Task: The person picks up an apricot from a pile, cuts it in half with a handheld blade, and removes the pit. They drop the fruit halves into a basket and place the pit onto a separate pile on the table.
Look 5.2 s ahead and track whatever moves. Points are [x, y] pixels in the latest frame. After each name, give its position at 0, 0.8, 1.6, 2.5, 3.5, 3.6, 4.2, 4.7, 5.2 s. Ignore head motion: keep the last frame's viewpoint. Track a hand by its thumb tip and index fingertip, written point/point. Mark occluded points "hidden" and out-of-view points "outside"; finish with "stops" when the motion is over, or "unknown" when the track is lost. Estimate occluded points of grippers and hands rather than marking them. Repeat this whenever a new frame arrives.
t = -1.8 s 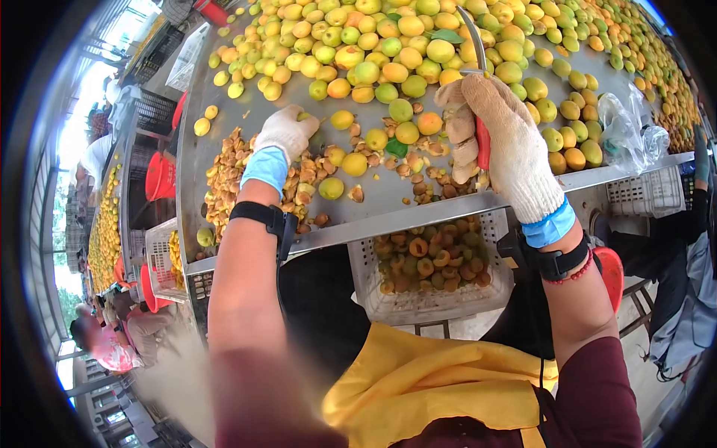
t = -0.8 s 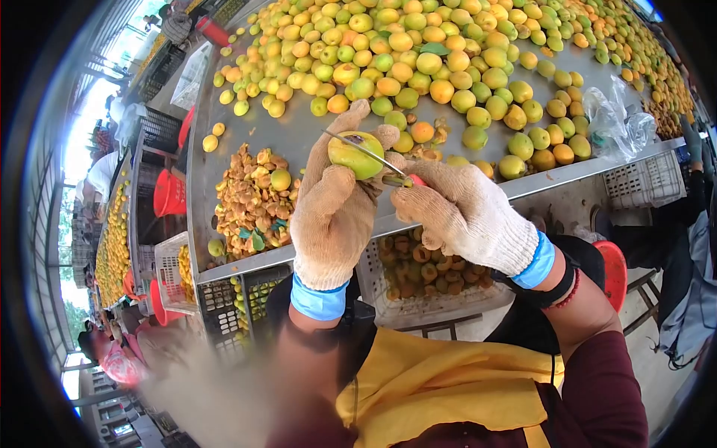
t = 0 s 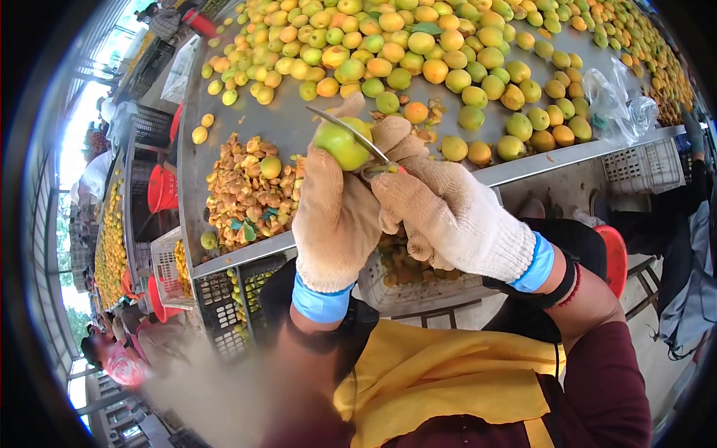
curved knife with red handle: [388, 164] [389, 193] hidden hidden hidden hidden hidden [389, 169] [395, 175]
green-yellow apricot with brown blemish: [343, 144] [330, 162] hidden hidden [372, 120] [365, 124] [357, 125] [359, 135] [362, 145]
left hand: [306, 150]/[354, 102] [344, 176]/[321, 99] [332, 130]/[389, 105] [351, 122]/[404, 103] [327, 112]/[392, 99] [327, 114]/[390, 103] [321, 121]/[389, 111] [318, 127]/[385, 110] [336, 126]/[382, 120]
right hand: [383, 179]/[383, 205] [379, 210]/[397, 239] [379, 192]/[389, 214] [373, 189]/[378, 202] [378, 170]/[401, 211] [378, 179]/[403, 218] [385, 196]/[402, 215] [380, 192]/[401, 223] [392, 198]/[405, 196]

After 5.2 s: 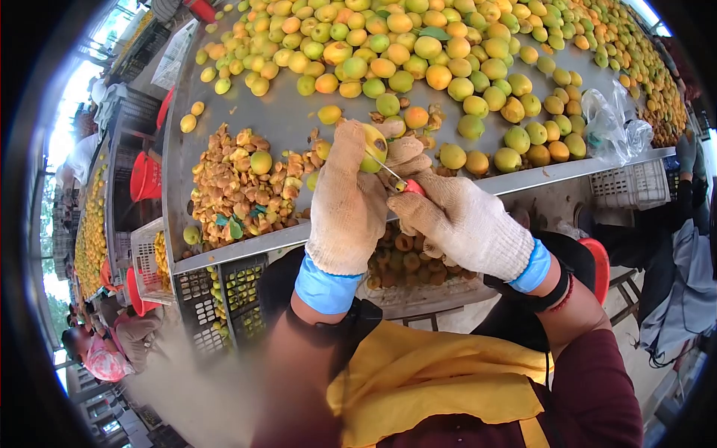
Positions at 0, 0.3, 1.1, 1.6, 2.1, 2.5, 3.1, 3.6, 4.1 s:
curved knife with red handle: [400, 181] [404, 181] [381, 188] [396, 177] [394, 177] [387, 179] [386, 183] hidden hidden
green-yellow apricot with brown blemish: [369, 148] [377, 153] [357, 154] [366, 148] [382, 155] [377, 156] [376, 153] [381, 158] hidden
left hand: [344, 125]/[390, 123] [358, 129]/[387, 133] [327, 136]/[382, 129] [365, 133]/[378, 131] [366, 128]/[384, 146] [356, 134]/[387, 138] [347, 132]/[390, 129] [398, 168]/[394, 133] [331, 117]/[389, 142]
right hand: [397, 205]/[406, 203] [399, 203]/[421, 204] [373, 204]/[384, 231] [388, 198]/[406, 208] [388, 194]/[411, 189] [378, 196]/[389, 212] [380, 196]/[396, 198] [392, 225]/[361, 220] [388, 210]/[399, 207]

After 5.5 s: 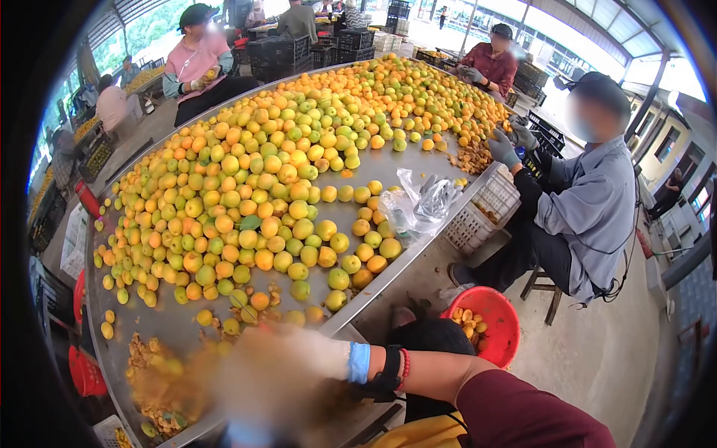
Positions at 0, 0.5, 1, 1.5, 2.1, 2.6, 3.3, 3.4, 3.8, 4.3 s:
curved knife with red handle: hidden [249, 315] [243, 313] [263, 274] [229, 327] [276, 271] [260, 294] [259, 296] [254, 285] [270, 273]
green-yellow apricot with brown blemish: hidden hidden hidden [257, 307] [249, 368] [248, 359] [260, 357] [263, 356] [260, 347] [256, 349]
left hand: [297, 355]/[271, 334] [261, 357]/[244, 334] [239, 353]/[226, 325] [231, 361]/[223, 339] [236, 351]/[248, 336] [225, 341]/[250, 328] [227, 339]/[252, 340] [236, 338]/[252, 337] [251, 339]/[245, 331] [238, 330]/[257, 329]
right hand: [256, 336]/[256, 340] [236, 341]/[237, 345] [230, 337]/[236, 341] [268, 276]/[250, 310] [231, 345]/[237, 348] [270, 262]/[258, 304] [243, 304]/[228, 303] [242, 306]/[227, 305] [236, 284]/[239, 311] [244, 281]/[243, 309]

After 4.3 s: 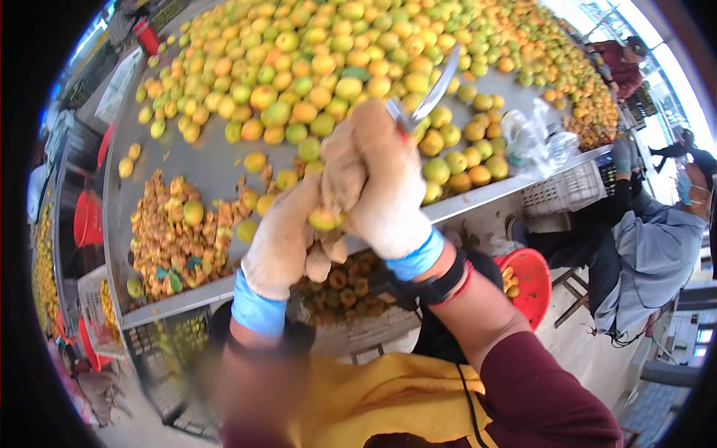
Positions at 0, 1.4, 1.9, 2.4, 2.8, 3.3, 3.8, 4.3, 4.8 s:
curved knife with red handle: [411, 120] [405, 114] [398, 121] [401, 106] [429, 95] [448, 91] [415, 125] [362, 162] [354, 179]
green-yellow apricot with brown blemish: [326, 217] [335, 194] [333, 190] [337, 177] hidden hidden hidden hidden hidden
orange-yellow apricot: [335, 160] [335, 160] [335, 160] [335, 160] [335, 160] [337, 160] [319, 145] [318, 175] [293, 169]
left hand: [313, 183]/[337, 191] [321, 161]/[335, 175] [324, 164]/[335, 169] [313, 150]/[335, 163] [325, 192]/[328, 192] [341, 149]/[327, 142] [327, 130]/[346, 121] [324, 179]/[329, 137] [289, 172]/[302, 131]
right hand: [367, 115]/[342, 155] [377, 98]/[366, 130] [375, 101]/[371, 129] [377, 88]/[361, 114] [399, 86]/[386, 109] [435, 92]/[416, 98] [431, 122]/[402, 181] [365, 169]/[345, 188] [347, 200]/[356, 218]

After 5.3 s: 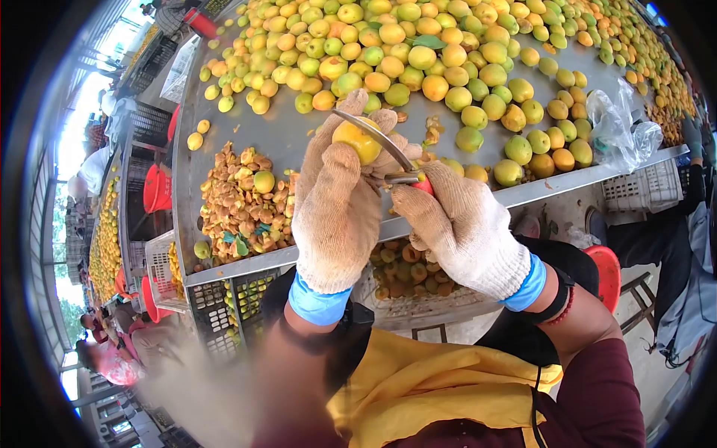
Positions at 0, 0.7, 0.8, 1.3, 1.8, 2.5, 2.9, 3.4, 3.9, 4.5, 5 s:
curved knife with red handle: [411, 171] [397, 167] [407, 168] [411, 180] [457, 172] [435, 132] [427, 130] [428, 124] [438, 123] [542, 127] [573, 105]
orange-yellow apricot: [357, 140] [374, 132] [378, 133] [383, 148] [354, 146] [412, 172] [400, 163] [422, 170] [411, 163] hidden hidden
left hand: [332, 145]/[362, 102] [348, 126]/[397, 111] [355, 123]/[395, 112] [365, 132]/[396, 126] [350, 138]/[374, 118] [416, 180]/[415, 150] [423, 165]/[409, 152] [407, 152]/[402, 150] [409, 148]/[420, 143] [375, 217]/[368, 186] [445, 107]/[439, 76]
right hand: [398, 199]/[413, 204] [395, 194]/[411, 182] [401, 196]/[417, 180] [404, 203]/[418, 198] [426, 193]/[420, 202] [432, 148]/[419, 174] [426, 128]/[421, 180] [412, 138]/[414, 161] [428, 131]/[419, 156] [547, 93]/[511, 115] [579, 84]/[547, 106]

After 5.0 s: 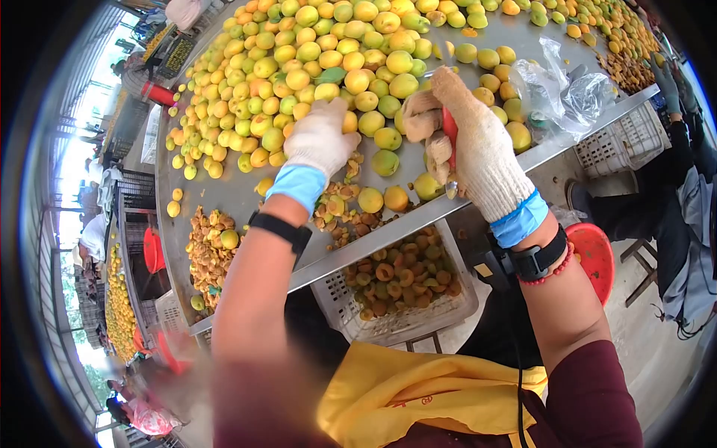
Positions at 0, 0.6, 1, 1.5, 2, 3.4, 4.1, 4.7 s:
curved knife with red handle: [447, 101] [329, 213] [318, 227] [309, 228] [295, 223] [294, 237] [290, 240] [293, 235]
green and orange apricot: [347, 121] [279, 223] [276, 221] [287, 234] [282, 235] [252, 219] [251, 227] [266, 217]
left hand: [352, 139]/[342, 109] [266, 255]/[273, 171] [268, 247]/[266, 176] [286, 261]/[277, 191] [285, 255]/[273, 208] [235, 234]/[247, 184] [228, 234]/[262, 193] [232, 214]/[282, 188]
right hand: [445, 74]/[419, 114] [330, 235]/[339, 256] [318, 241]/[326, 272] [300, 251]/[311, 262] [289, 238]/[321, 281] [290, 263]/[304, 268] [284, 269]/[303, 262] [292, 259]/[311, 246]

